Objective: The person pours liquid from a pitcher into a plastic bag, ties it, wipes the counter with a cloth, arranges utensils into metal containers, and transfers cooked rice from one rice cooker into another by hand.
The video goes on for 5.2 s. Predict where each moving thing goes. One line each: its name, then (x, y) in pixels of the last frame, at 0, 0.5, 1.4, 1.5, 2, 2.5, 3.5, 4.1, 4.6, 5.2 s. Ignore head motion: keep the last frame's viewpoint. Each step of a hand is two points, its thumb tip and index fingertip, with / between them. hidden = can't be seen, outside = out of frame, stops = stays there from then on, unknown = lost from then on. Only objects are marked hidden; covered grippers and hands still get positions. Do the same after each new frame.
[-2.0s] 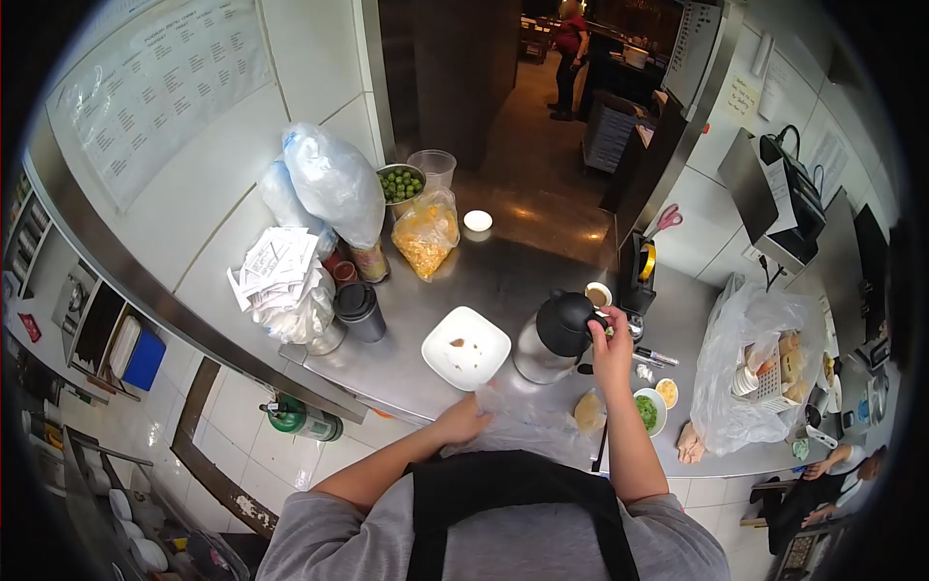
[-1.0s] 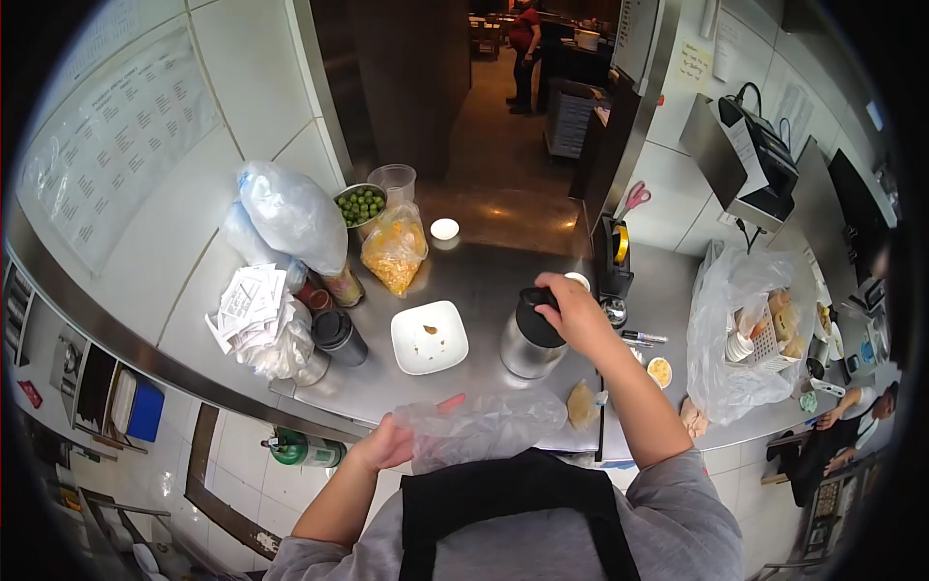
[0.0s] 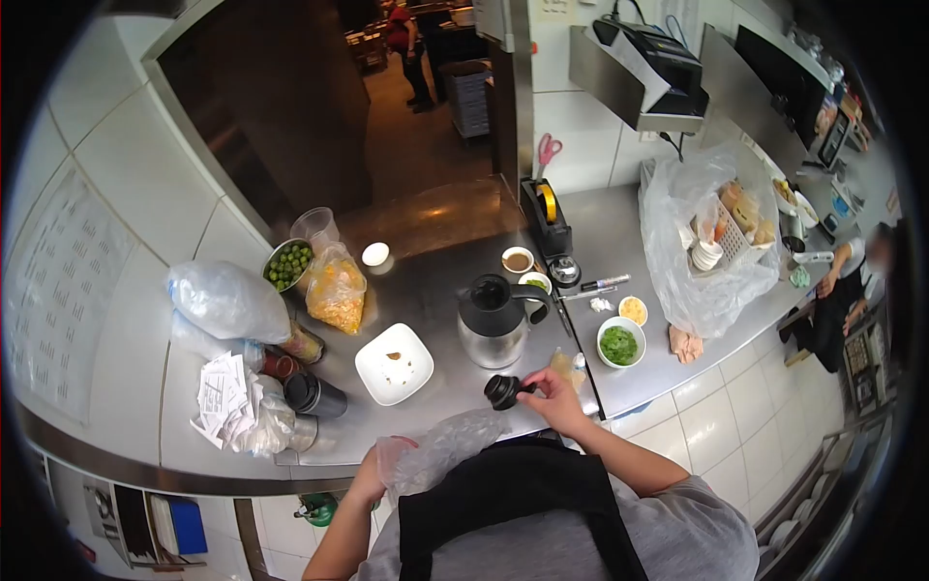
steel pitcher with black handle: (493, 322) (493, 322) (493, 322) (493, 322) (493, 322) (493, 322) (475, 354) (470, 386) (468, 404) (463, 360)
clear plastic bag for dark liquid: (443, 447) (440, 425) (473, 442) (461, 411) (488, 446) (475, 411) (434, 407) (430, 421) (414, 433) (402, 436)
left hand: (412, 465)/(413, 450) (415, 423)/(411, 410) (411, 416)/(375, 379) (404, 406)/(372, 379) (445, 439)/(440, 408) (414, 432)/(426, 416) (405, 422)/(409, 389) (417, 429)/(408, 375) (412, 431)/(405, 377) (387, 430)/(382, 376)
right hand: (519, 398)/(527, 386) (521, 405)/(525, 379) (567, 475)/(506, 443) (532, 457)/(501, 417) (549, 445)/(516, 430) (535, 394)/(521, 356) (443, 365)/(428, 334) (415, 397)/(412, 367) (407, 410)/(409, 387) (389, 415)/(387, 393)

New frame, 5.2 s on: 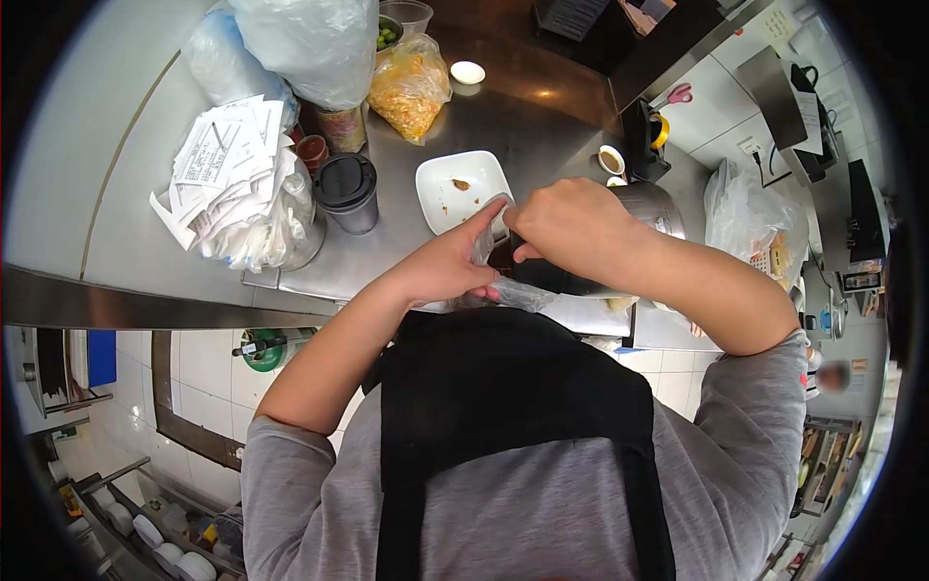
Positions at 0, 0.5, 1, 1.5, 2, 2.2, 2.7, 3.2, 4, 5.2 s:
steel pitcher with black handle: (624, 232) (616, 197) (622, 194) (610, 219) (582, 178) stops
clear plastic bag for dark liquid: (505, 290) (506, 298) (513, 300) (521, 260) (527, 262) (525, 264) (534, 308) (531, 261) (518, 290) (477, 288)
left hand: (493, 276)/(500, 203) (490, 288)/(497, 209) (491, 289)/(500, 213) (497, 284)/(511, 210) (483, 284)/(494, 208) (469, 278)/(490, 210) (522, 260)/(560, 241) (542, 290)/(529, 289) (579, 253)/(559, 246) (471, 298)/(475, 289)
right hand: (528, 258)/(533, 228) (512, 267)/(514, 260) (518, 273)/(519, 255) (628, 192)/(645, 160) (628, 182)/(634, 175) (554, 265)/(582, 204) (526, 291)/(511, 290) (523, 146)/(505, 145) (647, 176)/(646, 175) (493, 300)/(489, 283)

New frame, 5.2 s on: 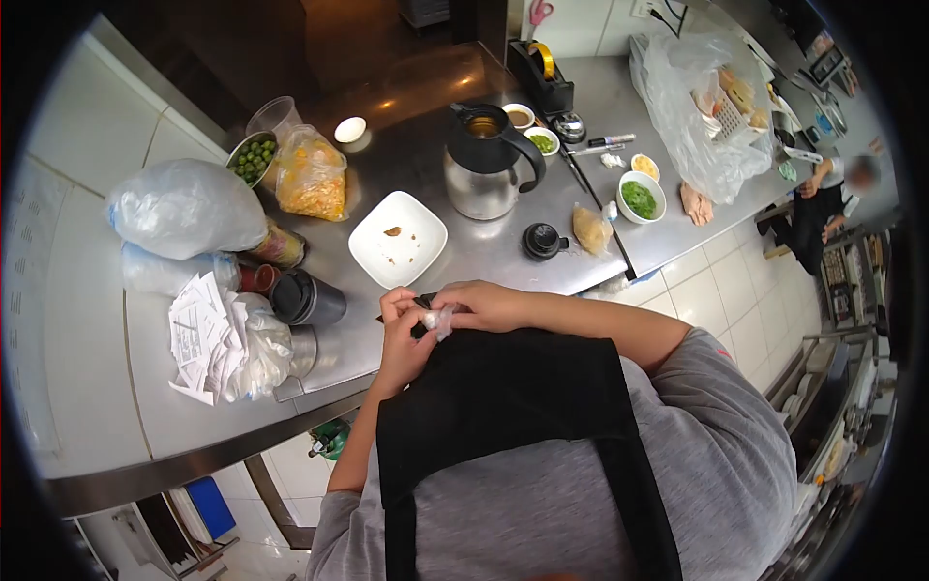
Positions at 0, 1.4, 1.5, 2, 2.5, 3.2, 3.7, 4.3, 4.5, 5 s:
black pitcher lid: (541, 241) (482, 118) stops
clear plastic bag for dark liquid: (433, 320) (446, 309) (444, 306) (437, 299) (439, 301) (437, 299) (436, 300) (441, 301) stops
small tied bag of yellowish sauce: (592, 228) (592, 228) (592, 228) (593, 228) (650, 166) (677, 210) stops
pinkish-beige cloth: (697, 203) (697, 203) (697, 203) (697, 203) (697, 207) (696, 211) (661, 259) (471, 262) (546, 217) (523, 269)
left hand: (436, 329)/(432, 321) (415, 316)/(430, 291) (410, 307)/(422, 283) (410, 275)/(423, 263) (402, 284)/(410, 274) (388, 279)/(388, 269) (383, 278)/(380, 270) (400, 282)/(397, 271) (412, 291)/(406, 279) (424, 266)/(424, 249)
right hand: (449, 323)/(438, 311) (473, 143)/(502, 99) (496, 139)/(522, 97) (597, 227)/(610, 223) (667, 160)/(663, 155) (701, 191)/(695, 181) (675, 259)/(679, 243) (476, 302)/(461, 278) (543, 241)/(537, 221) (540, 248)/(540, 240)

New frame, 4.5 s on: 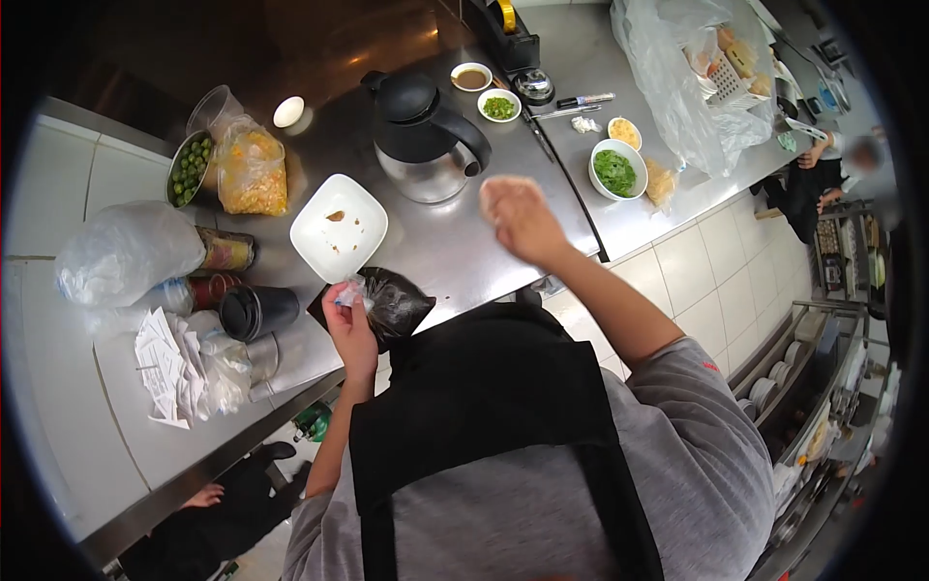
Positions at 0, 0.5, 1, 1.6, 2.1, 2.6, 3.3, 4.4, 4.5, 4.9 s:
clear plastic bag for dark liquid: (388, 305) (392, 297) (377, 308) (387, 308) (390, 312) (382, 304) (397, 294) (388, 293) (371, 299) (368, 303)
pinkish-beige cloth: (505, 195) (477, 260) (487, 238) (439, 273) (439, 273) (439, 273) (447, 271) (442, 254) stops
small white cup of brown sauce: (470, 77) (470, 77) (470, 77) (470, 77) (450, 64) (279, 192) (346, 224) stops
can stuffed with large bundle of plastic bags: (141, 254) (141, 254) (141, 254) (141, 254) (141, 254) (141, 254) (141, 254) (118, 258) (129, 243) (145, 224)
can with slim bundle of blue-striped plastic bags: (152, 302) (152, 302) (152, 302) (152, 302) (152, 302) (152, 302) (152, 302) (152, 302) (152, 302) (131, 284)
left hand: (356, 295)/(348, 282) (365, 268)/(363, 249) (324, 276)/(330, 261) (358, 305)/(343, 278) (359, 300)/(343, 291) (368, 316)/(311, 305) (376, 310)/(361, 308) (350, 330)/(329, 309) (332, 354)/(314, 332) (83, 324)/(67, 327)
right hand: (501, 224)/(493, 202) (492, 240)/(494, 227) (498, 256)/(506, 222) (514, 131)/(507, 114) (467, 78)/(437, 42) (304, 201)/(252, 181) (459, 280)/(433, 251) (133, 301)/(93, 230) (121, 280)/(101, 220) (127, 249)/(127, 223)

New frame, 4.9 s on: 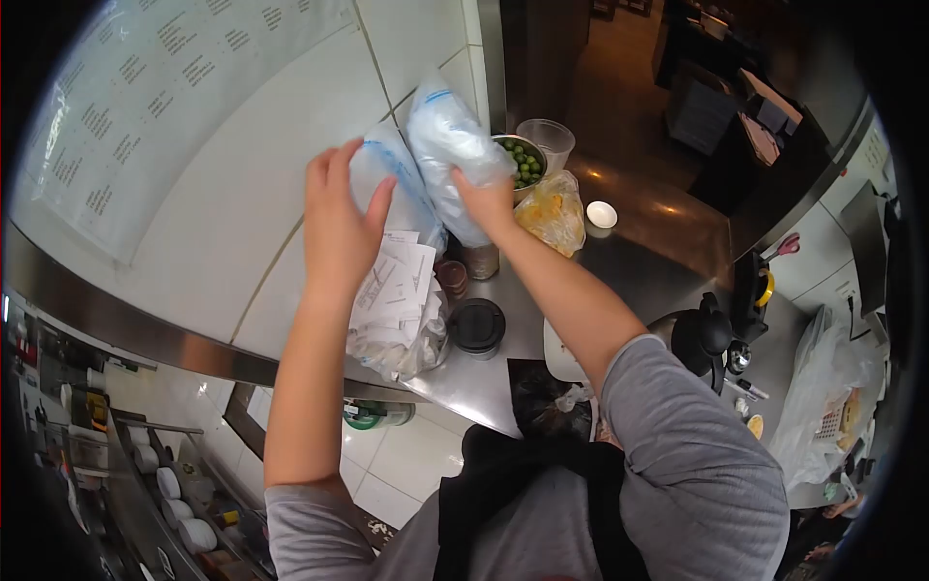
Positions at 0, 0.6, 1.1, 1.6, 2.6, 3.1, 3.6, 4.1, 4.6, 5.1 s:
can stuffed with large bundle of plastic bags: (459, 163) (813, 228) (824, 281) (823, 269) stops
can with slim bundle of blue-striped plastic bags: (395, 182) (406, 213) (491, 71) (825, 252) hidden hidden hidden hidden hidden hidden
stack of receipts on a spike: (392, 283) (392, 283) (392, 283) (392, 283) (392, 283) (392, 283) (366, 286) (798, 359) (776, 347) (776, 347)
metal container stuffed with white plastic bags: (408, 338) (408, 338) (408, 338) (408, 338) (408, 338) (408, 344) (400, 345) (355, 300) (781, 269) (852, 406)
left hand: (387, 173)/(360, 145) (410, 189)/(394, 167) (555, 0)/outside (876, 276)/(884, 252) (344, 216)/(292, 176) (360, 352)/(374, 345) (382, 350)/(386, 339) (320, 339)/(316, 317) (763, 272)/(760, 268) (854, 369)/(853, 358)
right hand: (449, 169)/(466, 150) (809, 268)/(830, 247) (828, 278)/(834, 276) (811, 343)/(854, 295) (772, 339)/(777, 342) (764, 247)/(742, 244) (399, 278)/(400, 277) (827, 351)/(819, 363) (851, 362)/(844, 336) (852, 447)/(846, 433)

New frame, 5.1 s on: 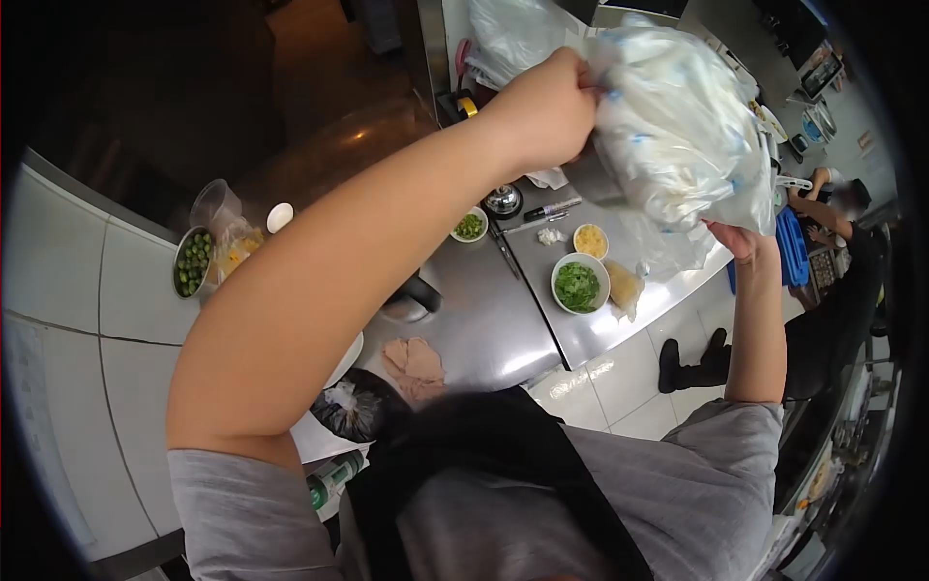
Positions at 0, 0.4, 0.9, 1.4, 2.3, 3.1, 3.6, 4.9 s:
clear plastic bag for dark liquid: (353, 405) (353, 405) (353, 405) (353, 405) (353, 405) (353, 405) (353, 405) (291, 417)
small white cup of brown sauce: (330, 337) (330, 337) (330, 337) (330, 337) (330, 337) (330, 337) (330, 337) (393, 390)
square white bowl: (350, 357) (350, 357) (350, 357) (350, 357) (350, 357) (350, 357) (350, 357) (379, 408)
metal container stuffed with white plastic bags: (671, 131) (670, 109) (592, 95) (579, 99) stops
left hand: (594, 94)/(590, 81) (416, 147)/(428, 71) (187, 462)/(169, 448) (274, 419)/(245, 402) (287, 419)/(272, 408) (278, 443)/(240, 438) unknown
right hand: (735, 170)/(705, 162) (680, 142)/(675, 131) (601, 111)/(595, 107) (606, 142)/(617, 120) outside outside unknown

